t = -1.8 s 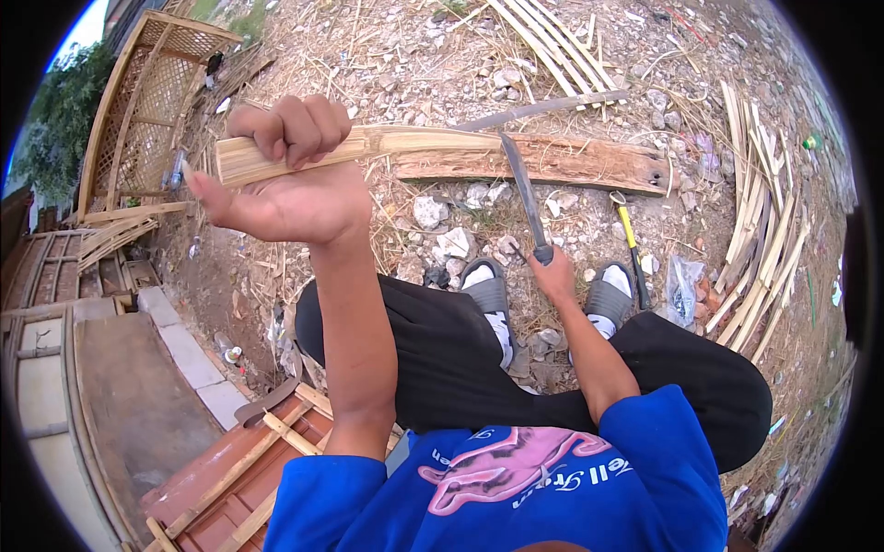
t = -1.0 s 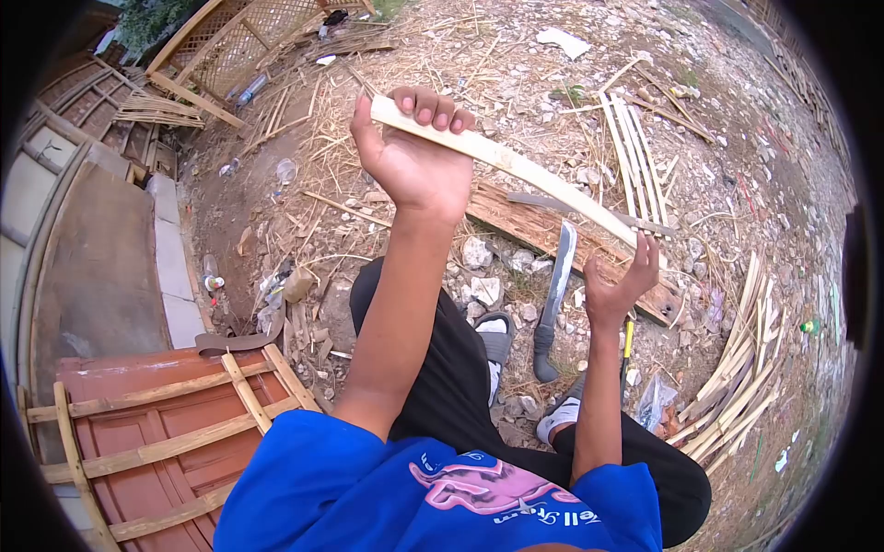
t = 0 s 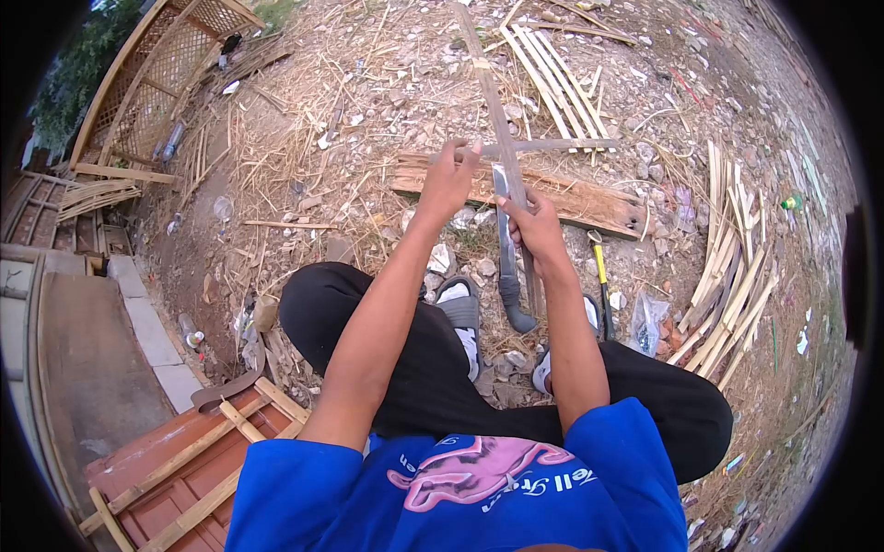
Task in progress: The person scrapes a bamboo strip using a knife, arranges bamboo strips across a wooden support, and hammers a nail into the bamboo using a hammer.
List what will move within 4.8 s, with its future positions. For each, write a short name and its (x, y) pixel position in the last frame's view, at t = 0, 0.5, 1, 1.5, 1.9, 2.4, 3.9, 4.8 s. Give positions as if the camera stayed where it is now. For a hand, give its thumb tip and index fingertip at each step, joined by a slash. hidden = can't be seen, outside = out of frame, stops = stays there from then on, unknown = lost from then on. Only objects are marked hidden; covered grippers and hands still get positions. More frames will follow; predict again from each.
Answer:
machete with dark handle: (506, 248) (506, 242) (452, 198) (386, 215) (397, 218) stops
pale bamboo strip: (504, 145) (566, 161) (565, 173) (550, 172) (536, 180) (560, 176) (584, 239) (536, 221)
bamboo slat frame with grey crossbar: (558, 99) (558, 99) (558, 99) (558, 99) (558, 99) (562, 104) (590, 104) (553, 80)
left hand: (482, 151)/(463, 144) (523, 291)/(498, 274) (461, 245)/(436, 230) (397, 252)/(375, 240) (400, 258)/(380, 241) (466, 170)/(459, 147) (545, 196)/(521, 193) (551, 223)/(541, 231)
right hand: (499, 198)/(506, 202) (548, 198)/(553, 199) (547, 192)/(550, 193) (535, 198)/(537, 199) (522, 204)/(525, 205) (548, 198)/(549, 199) (547, 212)/(537, 210) (524, 237)/(512, 233)

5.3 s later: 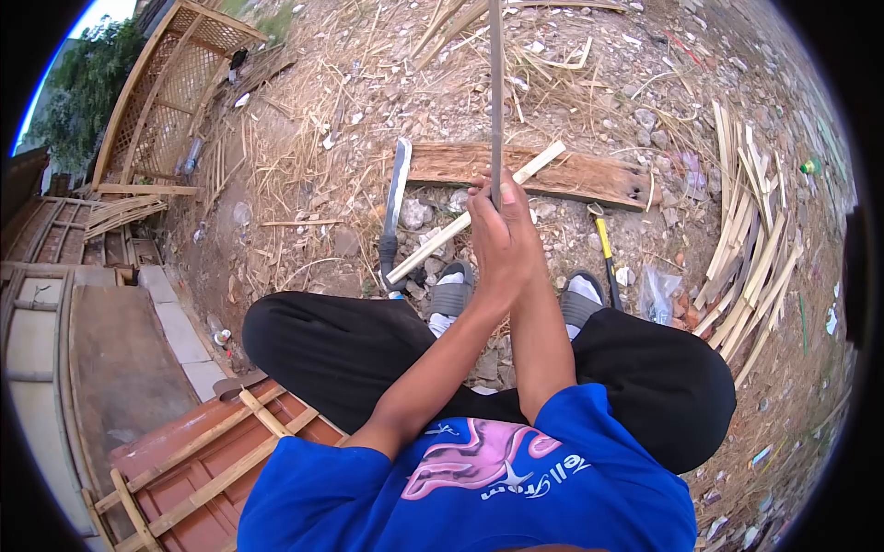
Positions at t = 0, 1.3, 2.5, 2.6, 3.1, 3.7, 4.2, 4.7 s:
pale bamboo strip: (470, 217) (469, 206) (471, 165) (471, 172) (475, 178) (488, 176) stops
bamboo slat frame with grey crossbar: (486, 41) (511, 101) (503, 105) (496, 111) (502, 133) (515, 135) stops
left hand: (508, 192)/(496, 190) (441, 231)/(441, 210) (445, 176)/(456, 159) (443, 181)/(454, 164) (448, 190)/(455, 174) (462, 188)/(466, 173) stops
right hand: (501, 167)/(483, 168) (603, 162)/(588, 167) (582, 185)/(578, 202) (577, 181)/(575, 199) (582, 200)/(589, 210) (589, 205)/(597, 217) stops

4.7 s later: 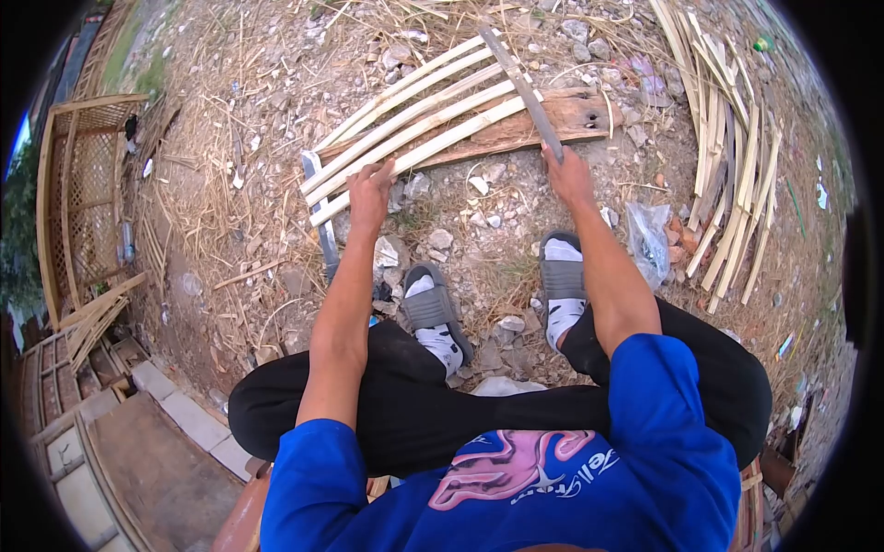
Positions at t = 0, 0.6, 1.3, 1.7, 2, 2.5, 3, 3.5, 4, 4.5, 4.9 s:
left hand: (393, 180)/(392, 161) (393, 178)/(392, 160) (392, 178)/(396, 159) (392, 177)/(395, 159) (395, 176)/(398, 158) (395, 176)/(397, 158) (396, 176)/(396, 158) (396, 176)/(392, 155) (423, 179)/(405, 149) (420, 171)/(405, 148) (420, 159)/(412, 150)

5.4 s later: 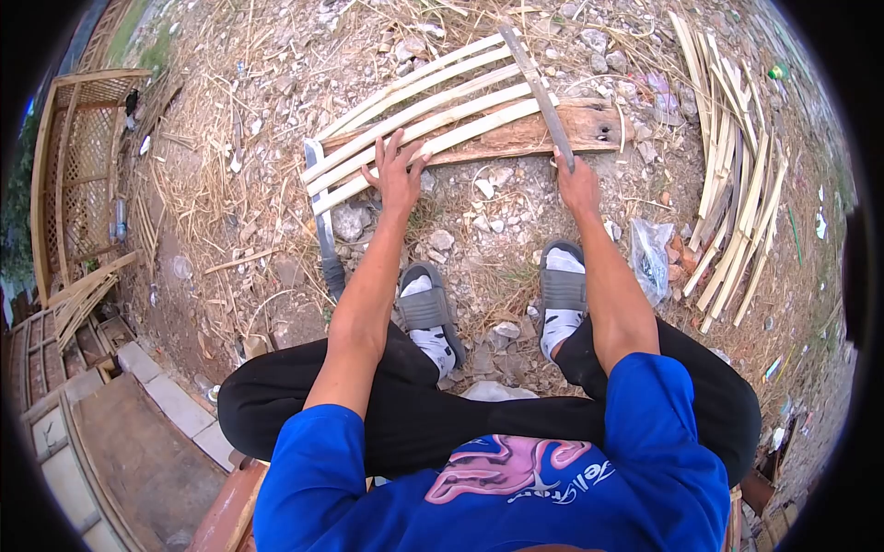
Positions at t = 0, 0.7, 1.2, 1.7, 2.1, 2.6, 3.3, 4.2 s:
machete with dark handle: (323, 224) (323, 224) (323, 224) (323, 224) (323, 224) (323, 224) (324, 228) (304, 258)
left hand: (429, 157)/(420, 147) (428, 158)/(422, 147) (430, 156)/(421, 147) (435, 165)/(415, 142) (430, 166)/(404, 147) (404, 164)/(383, 156) (313, 233)/(310, 242) (296, 255)/(289, 264)

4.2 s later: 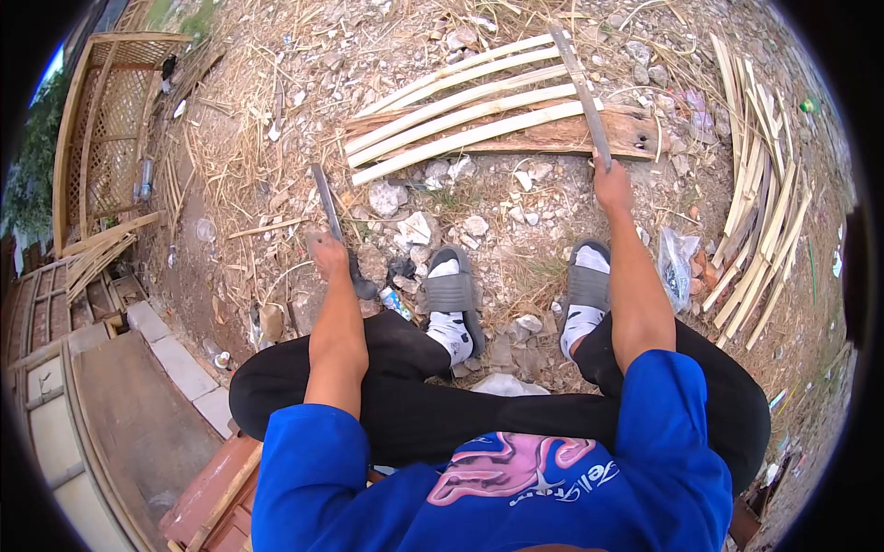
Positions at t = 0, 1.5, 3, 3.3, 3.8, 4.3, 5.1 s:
small metal nail: hidden hidden hidden hidden hidden (674, 280) (675, 246)
right hand: (595, 154)/(604, 170) (693, 104)/(701, 96) (679, 273)/(683, 262) (665, 279)/(665, 268) (669, 282)/(676, 277) (675, 273)/(677, 276) (682, 247)/(678, 237)

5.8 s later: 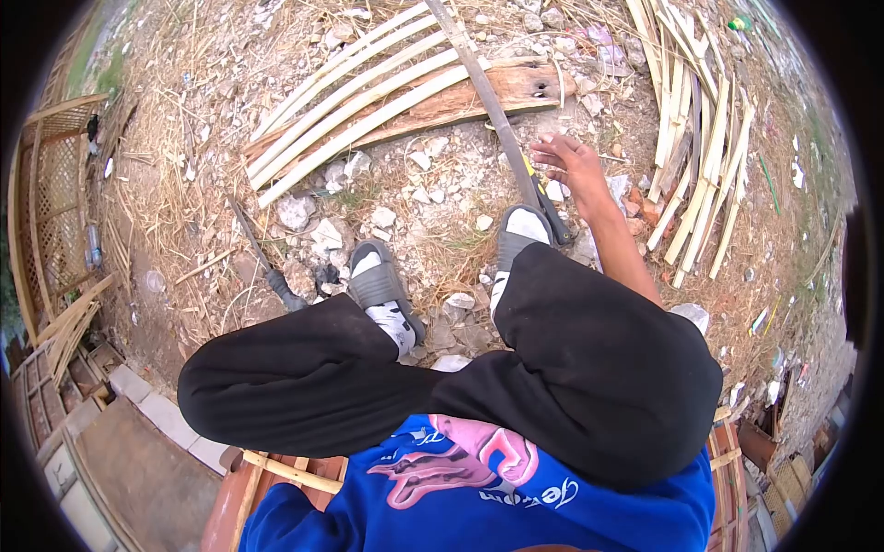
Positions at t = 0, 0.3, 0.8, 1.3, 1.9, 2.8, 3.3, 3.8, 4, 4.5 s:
hammer with yellow and black handle: (537, 185) (537, 185) (537, 185) (537, 185) (536, 185) (539, 190) (564, 181) (566, 182) (566, 185) (584, 189)
small metal nail: (549, 169) (527, 159) (482, 141) (477, 115) (463, 63) (461, 65) (462, 64) (453, 68) (430, 90) (396, 114)
left hand: (345, 350)/(344, 350) (346, 458)/(340, 457) (481, 175)/(474, 127) (479, 121)/(477, 112) (477, 61)/(474, 57) (474, 65)/(471, 61) (476, 64)/(472, 60) (465, 68)/(461, 63) (445, 86)/(440, 81) (409, 108)/(406, 103)
right hand: (545, 142)/(540, 140) (533, 134)/(529, 136) (489, 140)/(487, 144) (534, 181)/(536, 163) (550, 211)/(553, 182) (553, 220)/(560, 187) (599, 211)/(603, 197) (609, 213)/(605, 200) (603, 214)/(605, 204) (586, 224)/(598, 226)

